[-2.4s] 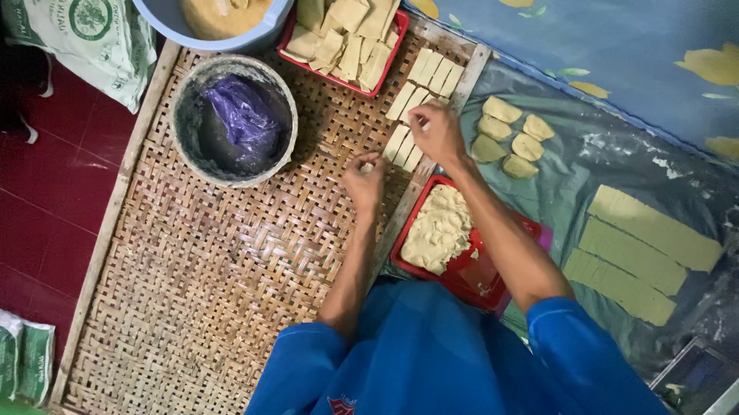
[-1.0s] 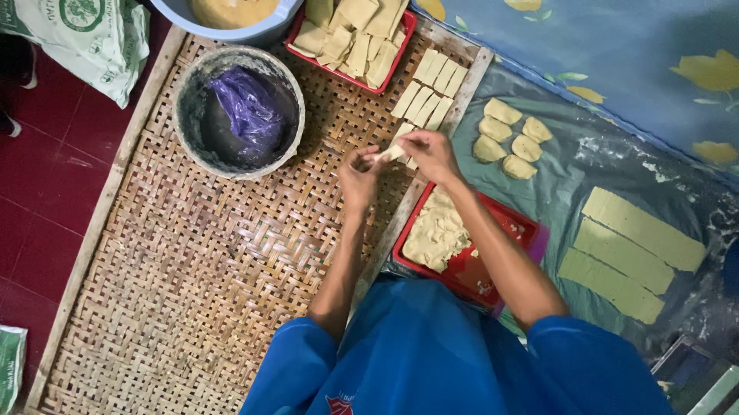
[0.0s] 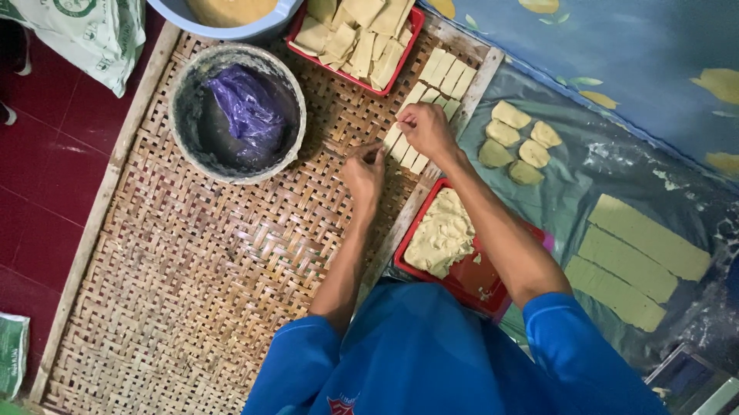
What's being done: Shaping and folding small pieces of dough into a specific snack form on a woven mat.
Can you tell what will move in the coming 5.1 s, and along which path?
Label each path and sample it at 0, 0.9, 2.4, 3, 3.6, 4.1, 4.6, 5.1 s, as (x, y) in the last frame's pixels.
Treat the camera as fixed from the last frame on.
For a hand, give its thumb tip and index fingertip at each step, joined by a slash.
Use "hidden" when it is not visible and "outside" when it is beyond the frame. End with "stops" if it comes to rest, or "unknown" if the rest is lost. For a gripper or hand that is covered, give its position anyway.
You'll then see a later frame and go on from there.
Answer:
pale dough strip: hidden hidden (655, 300) (658, 301) (664, 297) (613, 311) (464, 270) (413, 265)
pale dough strip: hidden hidden (651, 299) (651, 299) (664, 294) (611, 314) (454, 262) (387, 242)
left hand: (385, 151)/(384, 147) (369, 173)/(364, 171) (630, 355)/(629, 345) (629, 353)/(627, 341) (613, 350)/(616, 340) (580, 315)/(573, 303) (449, 253)/(456, 258) (406, 245)/(397, 236)
right hand: (400, 125)/(398, 123) (552, 220)/(555, 217) (654, 301)/(666, 306) (662, 303)/(659, 305) (661, 300)/(661, 305) (611, 322)/(615, 315) (468, 282)/(473, 275) (424, 258)/(411, 258)

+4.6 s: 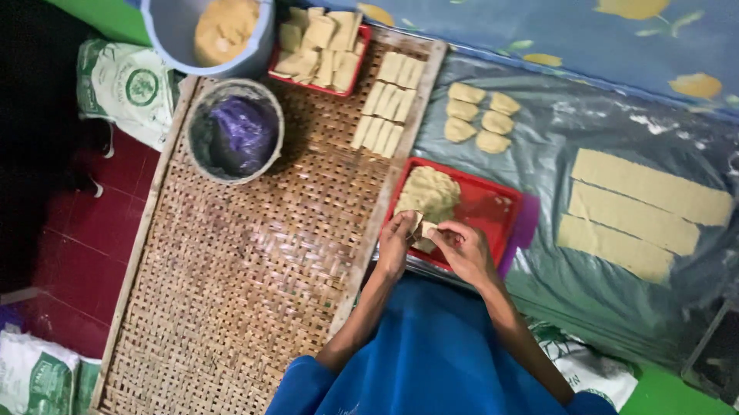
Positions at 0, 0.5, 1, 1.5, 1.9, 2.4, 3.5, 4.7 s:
pale dough strip: (430, 229) (378, 227) (373, 163) (374, 162) (372, 160) hidden (376, 161) (376, 161)
pale dough strip: (416, 221) (356, 212) (349, 176) (349, 174) (346, 172) (358, 168) (361, 158) (366, 154)
left hand: (411, 214)/(419, 219) (369, 211)/(365, 207) (365, 175)/(353, 175) (362, 172)/(352, 170) (358, 170)/(352, 168) (361, 168)/(361, 164) (354, 177)/(354, 171) (357, 171)/(353, 165)
right hand: (428, 236)/(437, 231) (379, 216)/(373, 221) (377, 160)/(376, 148) (380, 153)/(375, 148) (378, 145)/(375, 140) (360, 164)/(359, 160) (367, 150)/(365, 148) (408, 176)/(406, 167)

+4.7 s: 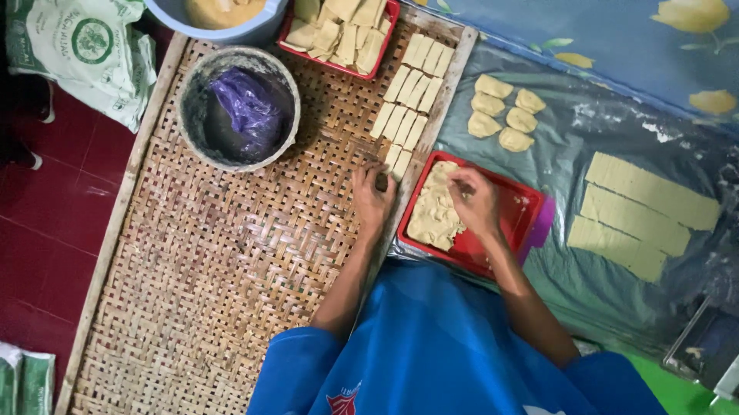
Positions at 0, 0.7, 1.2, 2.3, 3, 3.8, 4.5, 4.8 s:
pale dough strip: hidden hidden (653, 249) (690, 257) (701, 264) (465, 259) (386, 185) (375, 159)
pale dough strip: hidden hidden (613, 235) (613, 235) (642, 250) (429, 236) (374, 193) hidden
left hand: (391, 176)/(387, 169) (409, 192)/(403, 179) (571, 257)/(579, 249) (604, 287)/(608, 283) (578, 276)/(577, 274) (431, 236)/(443, 241) (386, 195)/(383, 187) (374, 177)/(378, 173)
right hand: (451, 186)/(450, 176) (590, 235)/(597, 228) (643, 253)/(660, 252) (664, 253)/(675, 252) (679, 252)/(694, 250) (463, 259)/(458, 245) (403, 178)/(399, 168) (392, 148)/(385, 142)

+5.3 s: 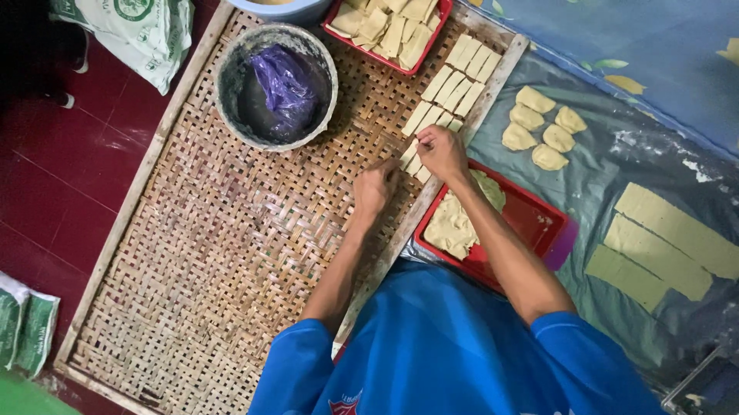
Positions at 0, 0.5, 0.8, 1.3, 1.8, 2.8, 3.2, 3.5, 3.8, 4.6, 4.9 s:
left hand: (398, 176)/(401, 167) (396, 178)/(399, 168) (396, 175)/(395, 163) (395, 178)/(392, 160) (395, 161)/(373, 128) (393, 175)/(388, 147) (385, 170)/(394, 161) (384, 169)/(386, 157) (386, 169)/(386, 164) (385, 156)/(381, 145) (383, 159)/(379, 146)
right hand: (419, 146)/(417, 138) (422, 145)/(420, 141) (420, 144)/(418, 141) (419, 144)/(418, 139) (409, 167)/(410, 170) (412, 158)/(411, 156) (407, 144)/(405, 135) (408, 139)/(403, 135) stops

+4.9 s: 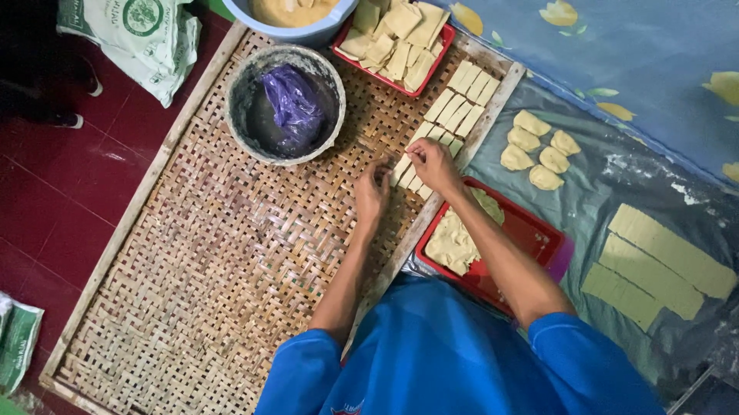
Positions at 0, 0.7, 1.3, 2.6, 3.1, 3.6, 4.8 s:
pale dough strip: hidden hidden hidden outside outside outside (431, 135)
pale dough strip: hidden hidden hidden (648, 290) (656, 299) (563, 289) (382, 157)
left hand: (393, 174)/(389, 162) (401, 180)/(396, 166) (392, 187)/(390, 181) (633, 338)/(630, 334) (600, 338)/(601, 331) (547, 292)/(551, 287) (413, 166)/(398, 169)
right hand: (411, 156)/(410, 153) (452, 182)/(450, 176) (510, 276)/(511, 267) (651, 297)/(653, 297) (654, 301)/(663, 301) (575, 299)/(579, 290) (423, 149)/(423, 136)

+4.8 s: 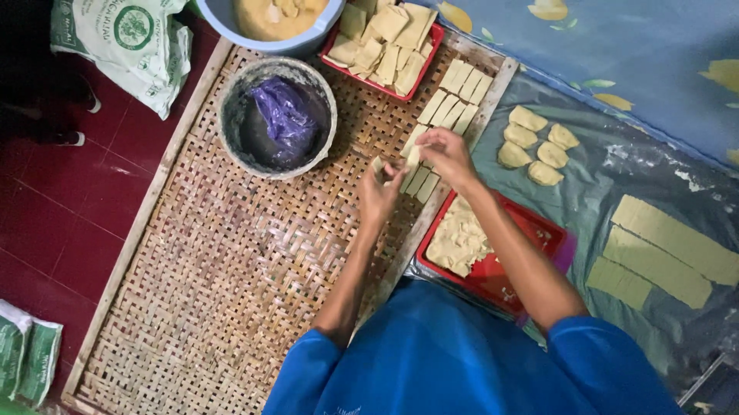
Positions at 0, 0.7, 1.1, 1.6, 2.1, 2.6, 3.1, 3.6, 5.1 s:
pale dough strip: (412, 158) (407, 117) (406, 116) (402, 123) stops
pale dough strip: (378, 165) (377, 118) (377, 120) (374, 124) (400, 125) (395, 116) (395, 115) (392, 112) (420, 122)
left hand: (408, 172)/(394, 176) (402, 127)/(392, 129) (402, 129)/(391, 129) (388, 125)/(386, 126) (400, 141)/(400, 127) (389, 129)/(385, 123) (384, 133)/(389, 124) (386, 136)/(390, 127) (389, 143)/(389, 129)
right hand: (418, 154)/(417, 141) (416, 103)/(414, 98) (417, 105)/(414, 101) (416, 102)/(415, 97) (408, 121)/(404, 117) (408, 110)/(404, 107) (404, 111)/(403, 98) (399, 108)/(404, 104) (592, 284)/(601, 282)

